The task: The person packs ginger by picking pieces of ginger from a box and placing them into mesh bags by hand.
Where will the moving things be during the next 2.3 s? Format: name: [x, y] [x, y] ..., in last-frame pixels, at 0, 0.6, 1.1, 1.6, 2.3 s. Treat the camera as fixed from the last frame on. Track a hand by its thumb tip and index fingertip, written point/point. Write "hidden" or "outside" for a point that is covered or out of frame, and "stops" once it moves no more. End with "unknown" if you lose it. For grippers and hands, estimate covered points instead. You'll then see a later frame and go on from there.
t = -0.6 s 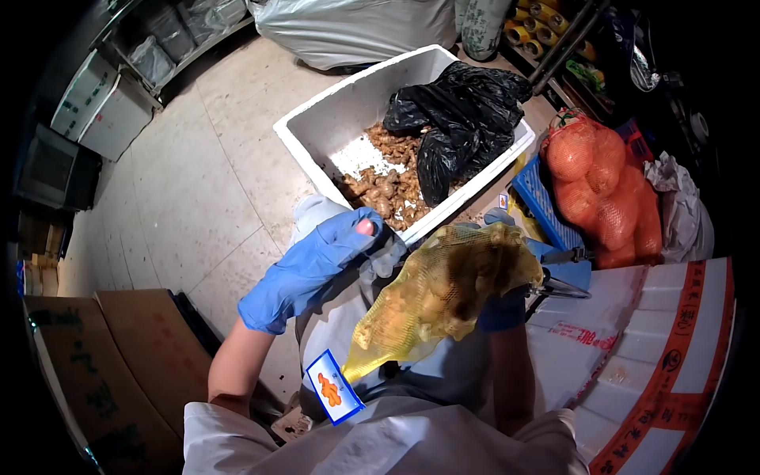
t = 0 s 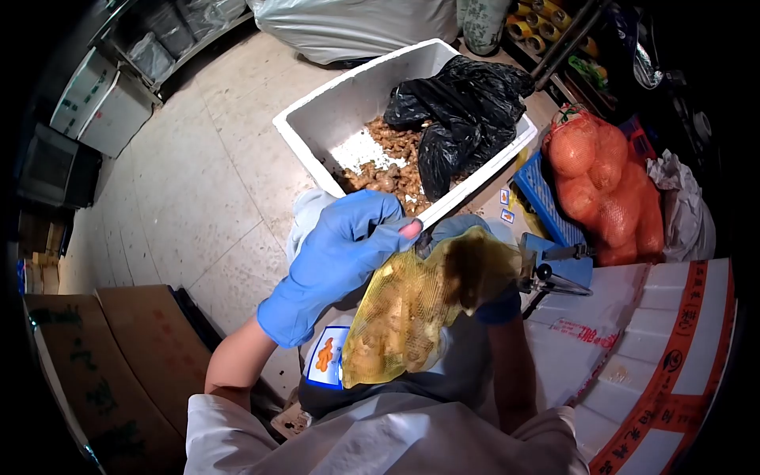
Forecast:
yellow mesh bag of ginger: [422, 303] [424, 181] [408, 159] [393, 137] [396, 144]
left hand: [415, 226]/[389, 238] [360, 207]/[368, 202] [360, 134]/[379, 120] [347, 121]/[376, 113] [344, 131]/[373, 118]
right hand: [496, 237]/[452, 230] [449, 237]/[480, 209] [443, 195]/[452, 169] [388, 178]/[408, 165] [428, 202]/[435, 193]

